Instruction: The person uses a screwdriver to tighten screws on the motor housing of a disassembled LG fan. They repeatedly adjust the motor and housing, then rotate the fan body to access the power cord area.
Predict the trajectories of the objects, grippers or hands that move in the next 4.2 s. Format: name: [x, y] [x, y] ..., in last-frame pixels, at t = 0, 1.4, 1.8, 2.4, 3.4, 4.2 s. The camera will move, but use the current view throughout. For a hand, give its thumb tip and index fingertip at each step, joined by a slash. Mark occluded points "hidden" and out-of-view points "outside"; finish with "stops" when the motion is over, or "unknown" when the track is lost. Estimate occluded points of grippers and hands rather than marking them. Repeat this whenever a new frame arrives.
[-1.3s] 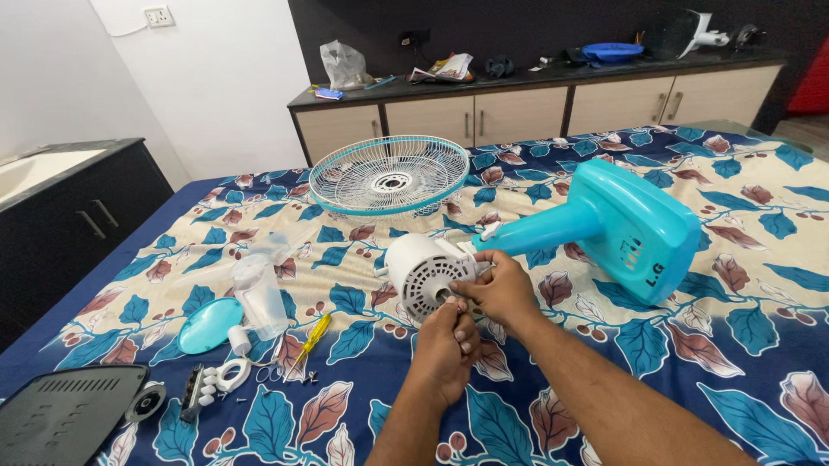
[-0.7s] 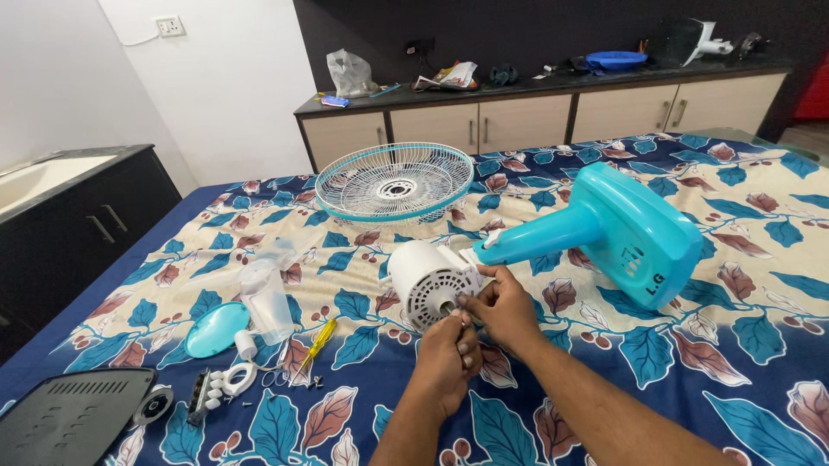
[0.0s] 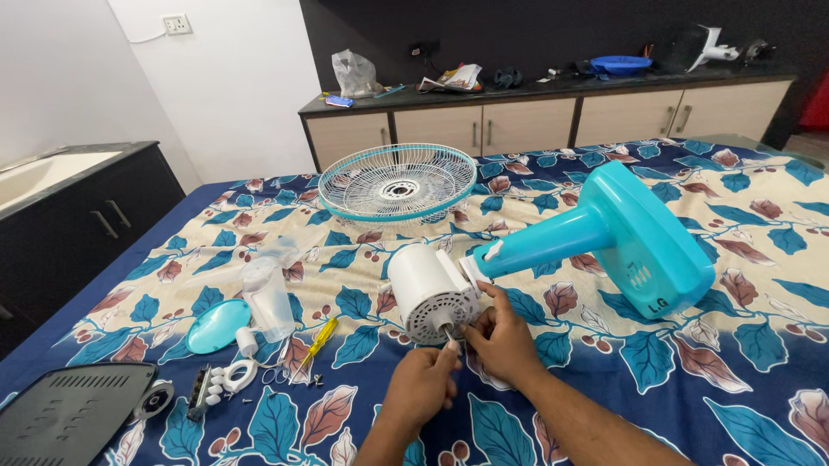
yellow screwdriver: [317, 344] [473, 350] [485, 329] [480, 361] [469, 332] [481, 353]
left hand: [454, 347]/[458, 374] [448, 351]/[464, 333] [478, 354]/[474, 337] [450, 332]/[462, 351] [456, 338]/[463, 342] [457, 340]/[465, 344]
right hand: [463, 329]/[481, 284] [489, 297]/[482, 319] [496, 322]/[480, 335] [471, 356]/[469, 356] [469, 330]/[465, 346] [463, 330]/[468, 338]

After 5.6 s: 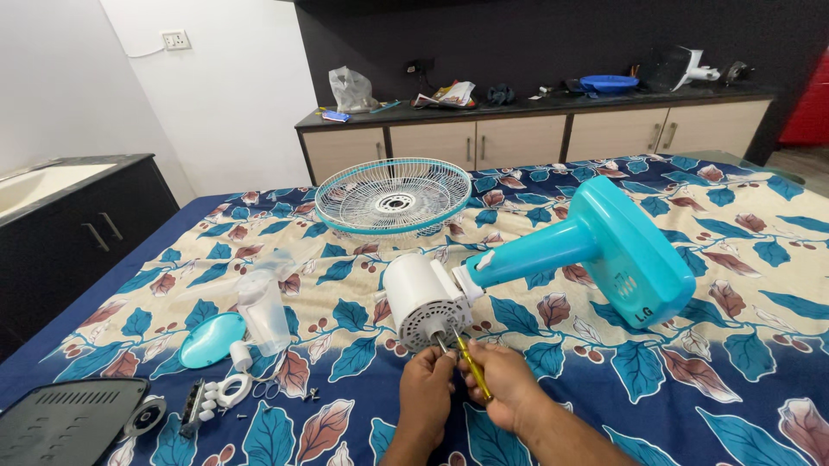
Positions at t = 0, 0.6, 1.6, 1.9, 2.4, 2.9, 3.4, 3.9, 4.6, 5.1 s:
yellow screwdriver: [471, 365] [473, 371] [476, 368] [477, 364] [474, 363] [467, 347] [465, 340] [467, 343] [464, 342] [478, 357]

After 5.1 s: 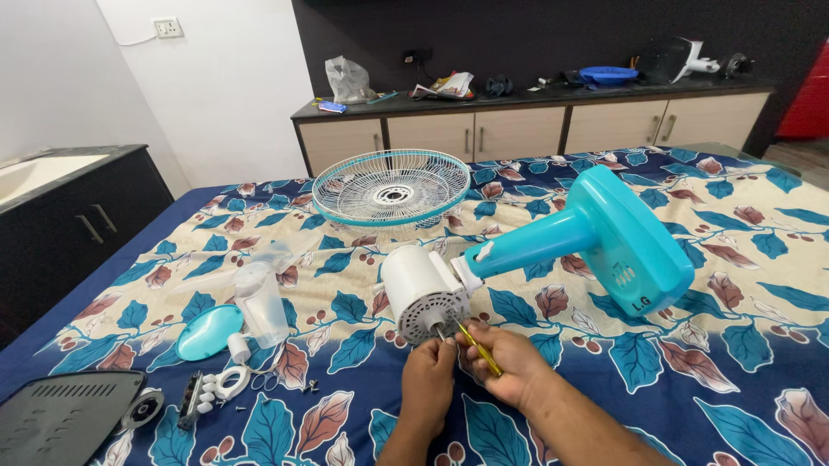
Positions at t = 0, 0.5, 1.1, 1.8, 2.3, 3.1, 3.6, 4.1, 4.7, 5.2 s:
yellow screwdriver: [478, 348] [467, 327] [469, 333] [488, 350] [507, 339] [459, 340] [455, 338] [455, 349] [452, 351] [452, 339]
left hand: [451, 340]/[458, 362] [451, 340]/[457, 363] [447, 339]/[454, 362] [448, 338]/[454, 364] [453, 339]/[449, 371] [438, 337]/[425, 331] [440, 340]/[429, 332] [439, 338]/[442, 338] [477, 389]/[440, 329] [451, 378]/[432, 328]
right hand: [475, 328]/[467, 330] [472, 336]/[470, 326] [466, 341]/[473, 335] [486, 328]/[477, 338] [522, 319]/[509, 322] [457, 347]/[449, 322] [450, 340]/[446, 322] [445, 326]/[452, 329] [450, 330]/[454, 337] [452, 347]/[459, 332]

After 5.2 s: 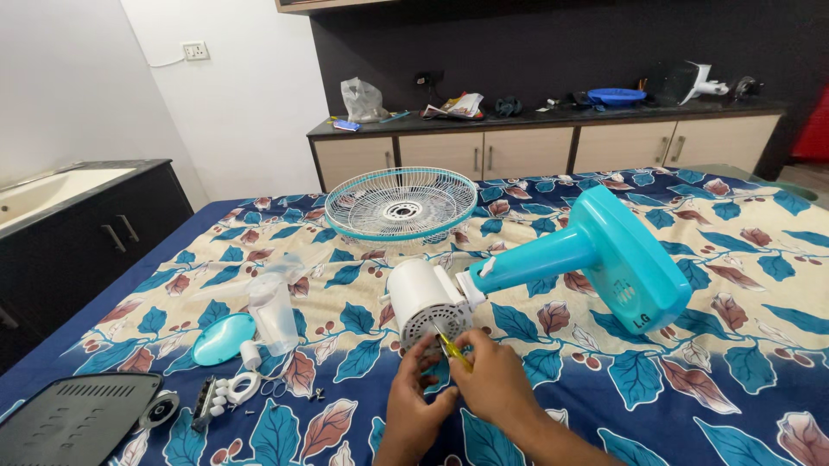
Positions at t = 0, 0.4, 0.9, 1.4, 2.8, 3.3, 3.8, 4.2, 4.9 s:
yellow screwdriver: [453, 351] [457, 348] [459, 349] [451, 332] [483, 347] [484, 349] [472, 338] stops
left hand: [452, 389]/[435, 340] [441, 351]/[453, 349] [449, 349]/[458, 350] [447, 346]/[456, 345] [451, 348]/[455, 347] [452, 348]/[456, 348] [452, 348]/[456, 349] [454, 349]/[455, 354] [455, 350]/[456, 357]
right hand: [453, 359]/[461, 344] [454, 354]/[467, 349] [462, 336]/[457, 348] [459, 341]/[466, 345] [485, 331]/[476, 334] [481, 353]/[479, 338] [482, 353]/[475, 342] [474, 350]/[475, 340] [472, 345]/[482, 351]

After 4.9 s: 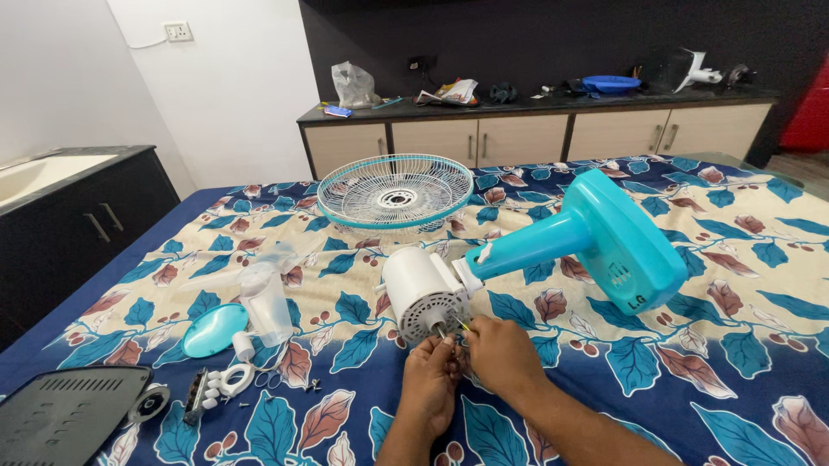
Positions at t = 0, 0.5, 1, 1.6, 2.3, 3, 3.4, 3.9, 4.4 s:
yellow screwdriver: [466, 329] [465, 331] [483, 349] [494, 359] [279, 372] [312, 366] [319, 355] [309, 366] [297, 378]
left hand: [450, 338]/[452, 346] [450, 337]/[450, 345] [448, 338]/[453, 342] [487, 379]/[477, 374] [289, 382]/[272, 373] [310, 383]/[317, 377] [317, 379]/[313, 379] [324, 372]/[317, 372] [467, 390]/[459, 386]
right hand: [467, 333]/[477, 339] [464, 338]/[469, 333] [476, 327]/[468, 339] [492, 355]/[492, 354] [489, 356]/[479, 355] [491, 354]/[482, 354] [492, 355]/[482, 355] [492, 355]/[482, 355] [474, 397]/[465, 380]

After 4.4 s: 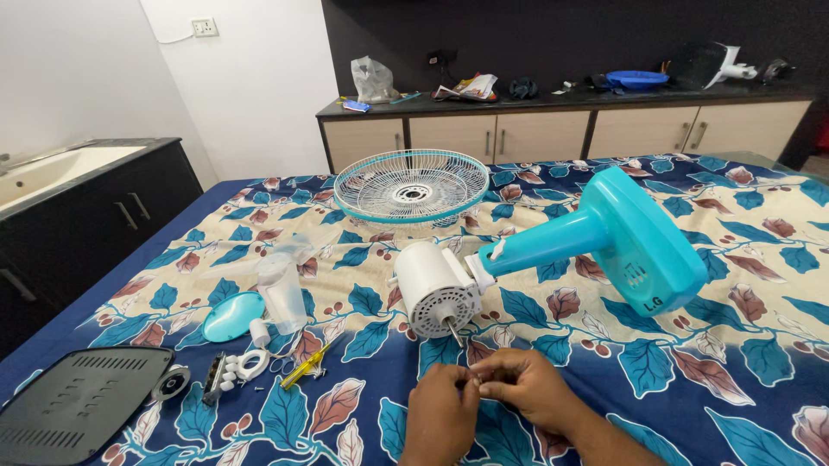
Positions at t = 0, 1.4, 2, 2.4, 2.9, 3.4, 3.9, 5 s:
left hand: [474, 383]/[467, 379] [462, 293]/[456, 303] [468, 336]/[403, 278] [447, 326]/[403, 280] [444, 328]/[410, 300] [444, 328]/[411, 299] [442, 331]/[409, 301] [445, 318]/[414, 313]
right hand: [481, 390]/[474, 373] [505, 319]/[490, 327] [490, 304]/[476, 312] [471, 311]/[469, 317] [455, 316]/[458, 311] [455, 313]/[458, 312] [450, 307]/[451, 311] [454, 319]/[458, 312]

